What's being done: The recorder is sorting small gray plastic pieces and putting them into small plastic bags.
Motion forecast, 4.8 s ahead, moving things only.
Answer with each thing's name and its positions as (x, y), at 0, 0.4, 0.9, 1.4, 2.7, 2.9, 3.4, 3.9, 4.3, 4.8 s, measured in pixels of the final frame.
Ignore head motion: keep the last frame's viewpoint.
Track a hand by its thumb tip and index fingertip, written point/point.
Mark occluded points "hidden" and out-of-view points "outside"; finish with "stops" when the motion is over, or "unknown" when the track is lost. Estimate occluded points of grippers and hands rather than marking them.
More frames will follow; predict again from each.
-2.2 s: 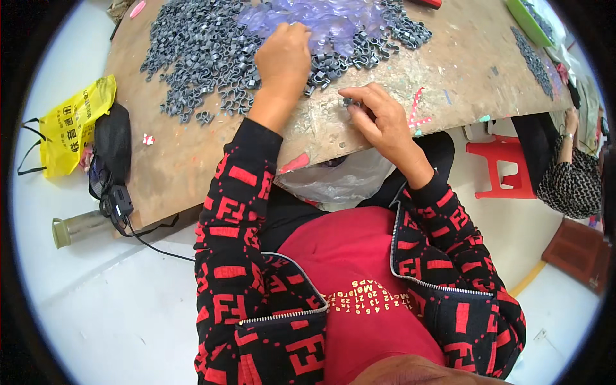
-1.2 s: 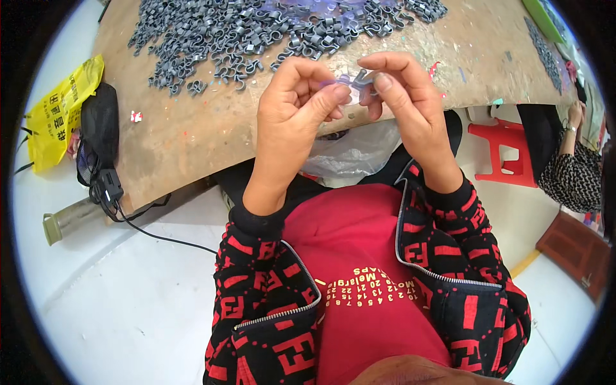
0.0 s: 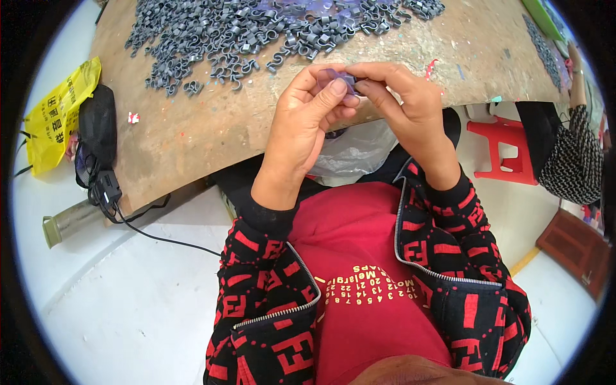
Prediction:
gray plastic clip: (350, 84) (358, 86) (366, 91) (363, 83) (371, 85) (367, 86) (371, 87) (370, 91) (369, 94) (362, 101)
translucent purple suction cup: (336, 80) (343, 84) (342, 87) (331, 91) (354, 95) (348, 97) (353, 97) (356, 108) (356, 99) (347, 104)
left hand: (338, 82)/(343, 69) (336, 83)/(346, 73) (349, 88)/(348, 72) (327, 89)/(332, 77) (348, 92)/(351, 85) (349, 93)/(356, 90) (346, 95)/(352, 91) (341, 102)/(346, 99) (336, 96)/(349, 84) (337, 109)/(339, 82)
right hand: (364, 86)/(352, 66) (367, 89)/(354, 70) (367, 103)/(358, 80) (375, 85)/(359, 68) (378, 94)/(373, 72) (373, 93)/(370, 73) (378, 97)/(373, 77) (374, 99)/(371, 88) (370, 111)/(364, 88) (365, 112)/(360, 90)

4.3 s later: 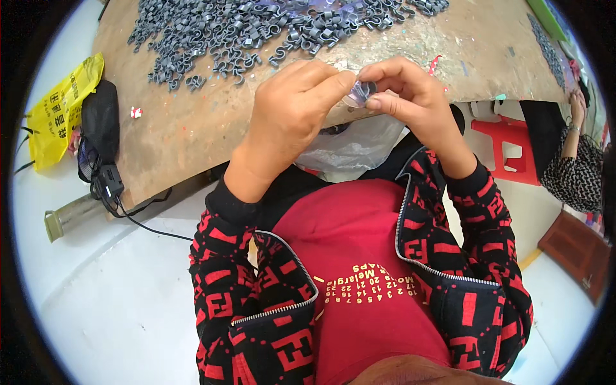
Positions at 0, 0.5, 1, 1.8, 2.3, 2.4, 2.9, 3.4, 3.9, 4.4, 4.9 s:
gray plastic clip: (369, 89) (362, 96) (366, 93) (344, 92) (340, 88) (340, 90) hidden hidden hidden hidden hidden
translucent purple suction cup: (356, 93) (347, 99) (348, 100) (339, 95) (335, 91) (335, 92) (337, 91) (339, 91) hidden hidden hidden
left hand: (336, 91)/(348, 78) (337, 103)/(338, 76) (345, 104)/(348, 88) (337, 100)/(333, 94) (334, 100)/(327, 93) (334, 99)/(326, 93) (334, 100)/(330, 93) (333, 98)/(328, 93) (288, 112)/(287, 98) (263, 7)/outside (267, 13)/outside
right hand: (370, 105)/(364, 83) (365, 106)/(360, 84) (368, 107)/(363, 88) (352, 93)/(344, 79) (346, 91)/(347, 80) (348, 90)/(346, 80) (345, 90)/(342, 80) (347, 92)/(348, 83) (356, 144)/(352, 132) (321, 4)/outside (336, 6)/outside

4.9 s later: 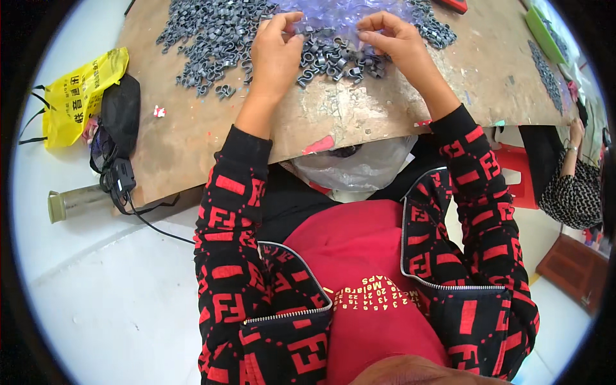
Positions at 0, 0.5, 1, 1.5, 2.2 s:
translucent purple suction cup: (358, 38) (368, 49) (360, 85) (329, 131) (308, 116)
left hand: (300, 36)/(299, 18) (304, 42)/(303, 32) (313, 72)/(306, 55) (330, 128)/(332, 113) (310, 115)/(309, 106)
right hand: (362, 36)/(359, 28) (378, 49)/(374, 38) (370, 85)/(366, 72) (378, 98)/(374, 86) (354, 78)/(345, 67)

